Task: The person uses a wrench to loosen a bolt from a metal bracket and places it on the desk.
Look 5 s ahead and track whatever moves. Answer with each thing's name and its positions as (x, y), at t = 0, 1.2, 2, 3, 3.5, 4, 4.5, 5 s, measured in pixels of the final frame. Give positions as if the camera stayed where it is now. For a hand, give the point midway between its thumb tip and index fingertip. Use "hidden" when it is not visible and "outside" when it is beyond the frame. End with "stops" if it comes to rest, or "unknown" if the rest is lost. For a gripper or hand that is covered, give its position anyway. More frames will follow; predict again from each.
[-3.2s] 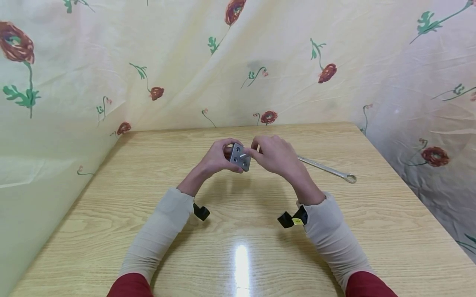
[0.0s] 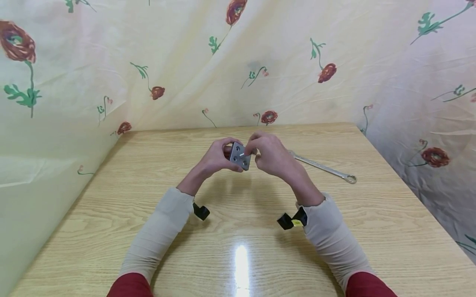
right hand: (261, 156) (256, 149) (256, 150) (258, 150) (261, 153) (253, 143) (258, 148) (258, 150)

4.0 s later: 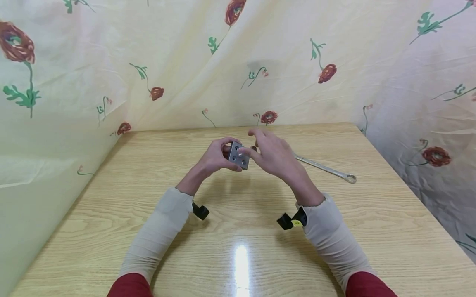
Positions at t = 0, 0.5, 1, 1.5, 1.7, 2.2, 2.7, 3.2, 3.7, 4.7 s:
right hand: (251, 144) (256, 150) (256, 152) (259, 155) (251, 152) (256, 150) (257, 152) (260, 155) (254, 150) (260, 154)

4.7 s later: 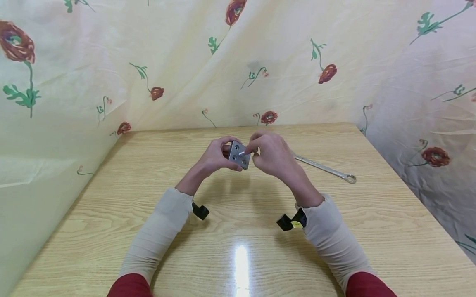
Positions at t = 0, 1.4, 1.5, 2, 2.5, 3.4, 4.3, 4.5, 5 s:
right hand: (260, 154) (257, 151) (256, 150) (259, 152) (257, 153) (256, 150) (260, 152) (250, 148) (260, 153)

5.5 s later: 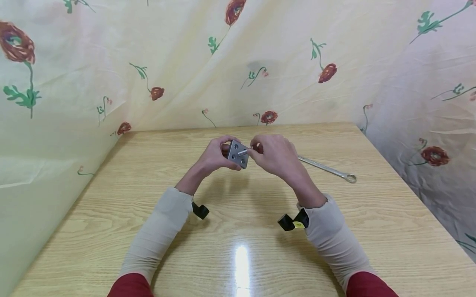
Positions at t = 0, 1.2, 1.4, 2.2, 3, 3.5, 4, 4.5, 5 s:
right hand: (257, 150) (256, 149) (249, 141) (256, 149) (259, 152) (256, 143) (255, 147) (259, 149) (252, 147)

